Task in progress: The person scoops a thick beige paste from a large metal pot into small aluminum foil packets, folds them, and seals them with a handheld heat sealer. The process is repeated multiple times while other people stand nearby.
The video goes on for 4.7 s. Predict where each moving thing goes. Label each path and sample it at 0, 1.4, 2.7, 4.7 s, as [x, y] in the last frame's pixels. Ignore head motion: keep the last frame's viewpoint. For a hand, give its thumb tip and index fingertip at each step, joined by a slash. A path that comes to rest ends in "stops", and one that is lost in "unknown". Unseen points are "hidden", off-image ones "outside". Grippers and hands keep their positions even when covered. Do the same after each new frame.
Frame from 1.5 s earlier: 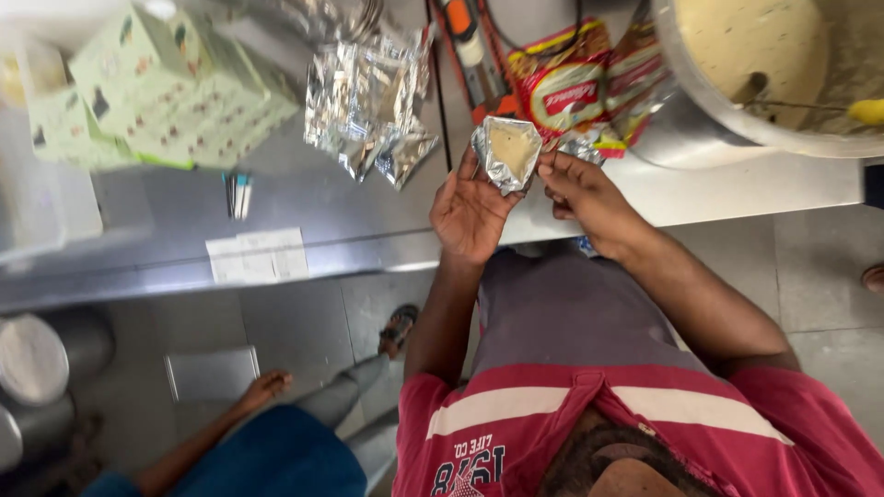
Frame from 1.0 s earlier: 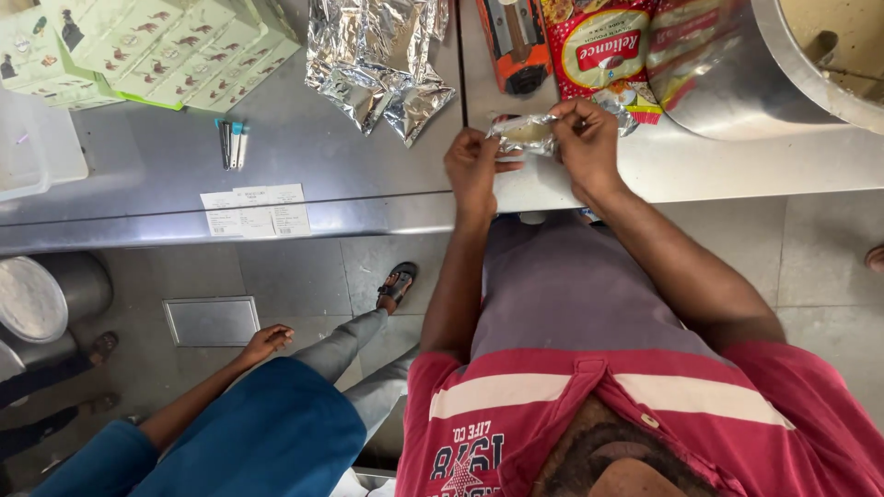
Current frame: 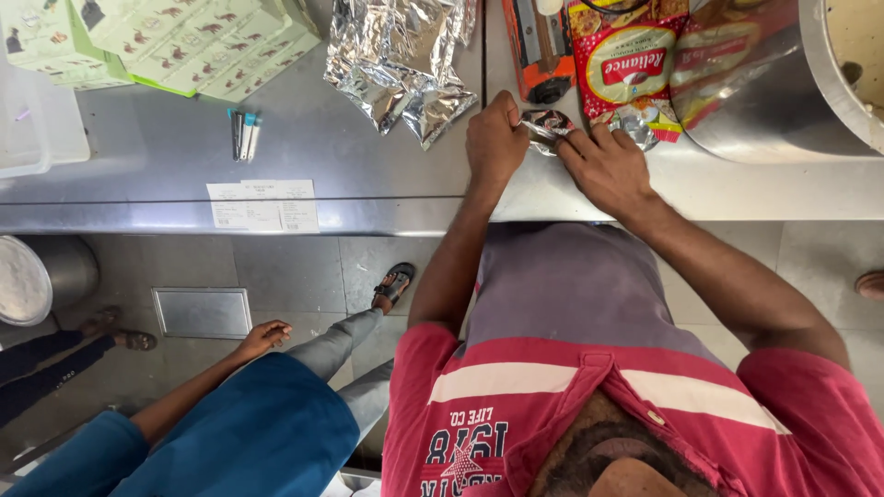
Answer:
small foil packet: [544, 128] [529, 139] [546, 133] [507, 7]
orange heat sealer: [541, 44] [541, 44] [541, 44] outside
left hand: [518, 125]/[511, 120] [519, 122]/[508, 111] [495, 132]/[508, 122] outside
right hand: [569, 160]/[561, 144] [564, 146]/[557, 132] [597, 145]/[598, 132] [568, 13]/outside

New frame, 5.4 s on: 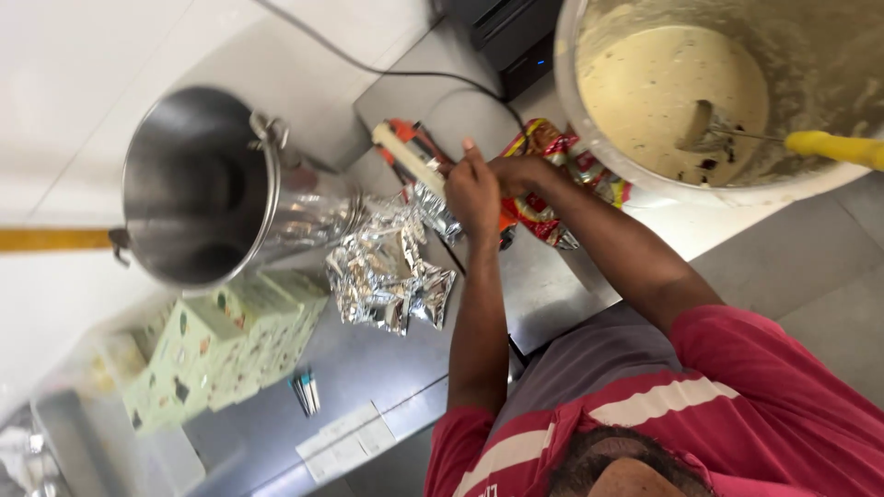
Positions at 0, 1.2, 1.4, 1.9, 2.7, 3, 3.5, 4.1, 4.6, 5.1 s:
small foil packet: [435, 210] [435, 210] [435, 210] [435, 210] [453, 180] hidden hidden hidden hidden hidden
small foil packet: hidden hidden hidden hidden hidden hidden [591, 240] [532, 227] [531, 231] [541, 227]
orange heat sealer: [439, 173] [471, 176] [479, 184] [487, 182] stops
left hand: [469, 142]/[490, 176] [490, 132]/[498, 165] [480, 125]/[492, 165] [391, 166]/[402, 176] [435, 183]/[439, 176] [368, 262]/[356, 255] [584, 268]/[570, 242] [522, 257]/[508, 241] [521, 263]/[506, 257] [546, 270]/[535, 261]
right hand: [489, 198]/[478, 185] [588, 263]/[596, 221] [589, 253]/[593, 215] [624, 233]/[615, 205] [605, 224]/[604, 186] [615, 212]/[604, 193] [601, 242]/[614, 241] [559, 265]/[559, 250] [575, 235]/[565, 224] [581, 227]/[574, 219]

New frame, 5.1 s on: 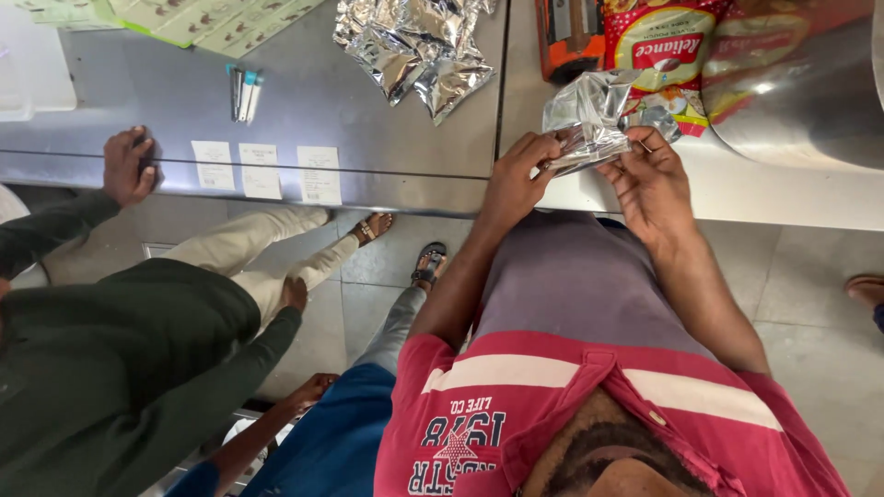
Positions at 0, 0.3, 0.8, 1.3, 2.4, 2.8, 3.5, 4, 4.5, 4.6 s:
small foil packet: [588, 120] [593, 158] [586, 174] [580, 183] [592, 119] [592, 115] [593, 128] [590, 88] [624, 66] [625, 73]
left hand: [553, 167]/[553, 151] [557, 167]/[556, 164] [550, 161]/[552, 163] [564, 167]/[558, 182] [559, 153]/[546, 155] [569, 165]/[560, 162] [531, 161]/[527, 145] [550, 91]/[553, 101] [643, 138]/[635, 104] [642, 140]/[635, 116]
right hand: [623, 150]/[626, 137] [609, 173]/[616, 159] [628, 176]/[604, 161] [607, 197]/[606, 178] [624, 186]/[605, 159] [701, 167]/[649, 133] [684, 170]/[619, 112] [696, 137]/[600, 57] [689, 142]/[616, 76] [685, 151]/[613, 83]

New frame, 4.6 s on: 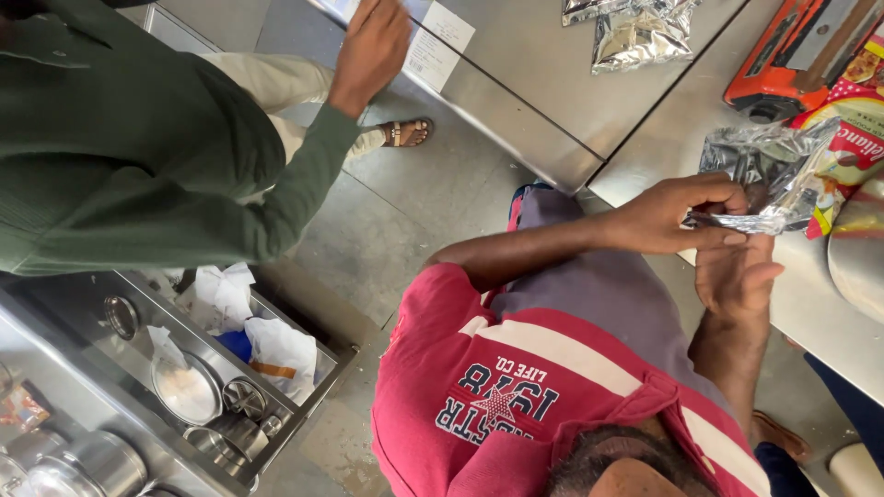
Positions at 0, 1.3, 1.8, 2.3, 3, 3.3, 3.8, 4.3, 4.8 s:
small foil packet: [764, 177] [715, 227] [738, 238] [733, 203] outside outside outside outside outside
left hand: [732, 243]/[739, 219] [642, 213]/[693, 205] [692, 211]/[743, 202] [679, 183]/[735, 164] outside outside outside outside outside
right hand: [784, 275]/[742, 178] [836, 346]/[877, 341] outside outside outside outside outside outside outside

